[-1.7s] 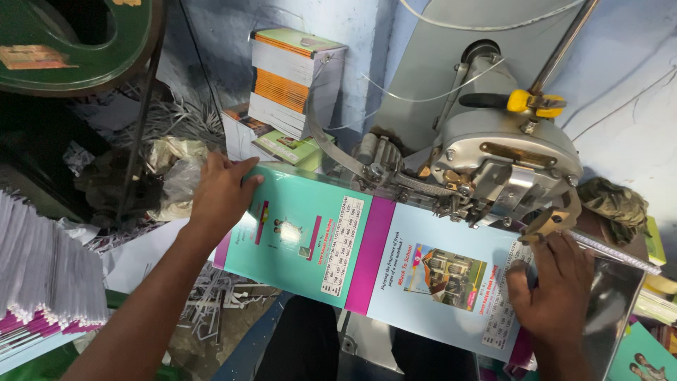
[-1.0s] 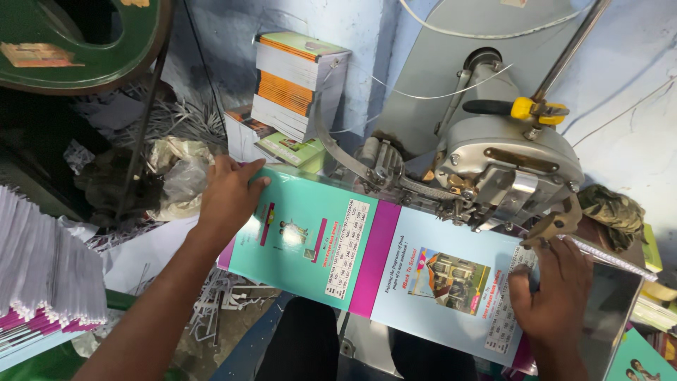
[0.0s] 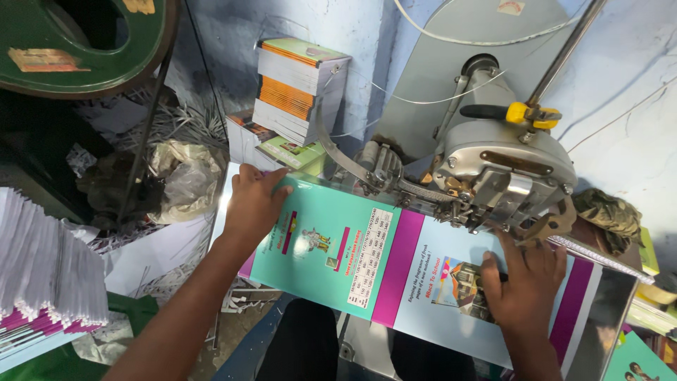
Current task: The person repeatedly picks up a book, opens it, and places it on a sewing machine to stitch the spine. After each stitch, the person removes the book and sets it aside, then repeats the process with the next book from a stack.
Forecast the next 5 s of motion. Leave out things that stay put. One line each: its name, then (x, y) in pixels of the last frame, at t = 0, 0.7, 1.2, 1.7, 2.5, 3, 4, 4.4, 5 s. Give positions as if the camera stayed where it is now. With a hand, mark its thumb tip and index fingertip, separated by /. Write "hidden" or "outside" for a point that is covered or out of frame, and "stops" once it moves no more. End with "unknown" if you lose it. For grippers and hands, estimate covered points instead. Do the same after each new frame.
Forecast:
teal and light blue book with magenta stripes: (398, 268) (405, 268) (406, 268) (408, 270) (410, 271) (411, 270) (425, 275) stops
left hand: (289, 191)/(285, 170) (297, 192)/(294, 170) (298, 191)/(293, 170) (300, 193)/(294, 172) (300, 194)/(295, 173) (301, 193)/(296, 172) (312, 197)/(307, 175) (314, 198)/(308, 176) (311, 209)/(294, 179)
right hand: (485, 260)/(497, 230) (494, 260)/(508, 235) (495, 259)/(508, 235) (496, 261)/(509, 237) (498, 262)/(509, 238) (499, 262)/(513, 238) (516, 266)/(540, 245) (517, 267)/(543, 245) (520, 269)/(546, 245)

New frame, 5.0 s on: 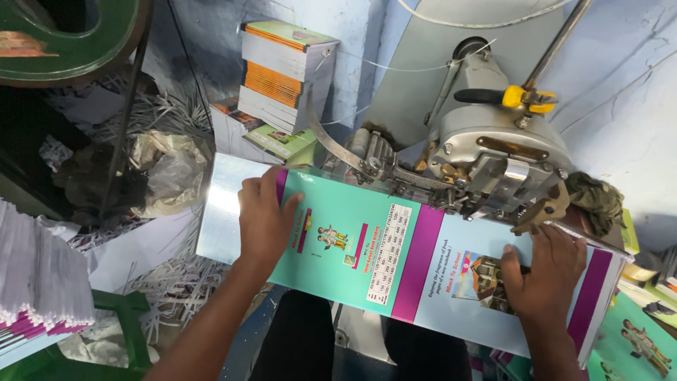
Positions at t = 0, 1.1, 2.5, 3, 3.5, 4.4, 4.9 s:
teal and light blue book with magenta stripes: (418, 265) (458, 276) (497, 286) (515, 288) (517, 288) (563, 300) (574, 301)
left hand: (299, 198)/(280, 168) (330, 223)/(325, 199) (362, 234)/(366, 207) (380, 237)/(384, 209) (382, 235)/(386, 208) (419, 252)/(425, 218) (427, 251)/(434, 219)
right hand: (507, 253)/(532, 229) (461, 247)/(479, 214) (463, 252)/(480, 213) (469, 250)/(491, 211) (472, 250)/(491, 213) (475, 260)/(488, 211) (485, 261)/(500, 220)

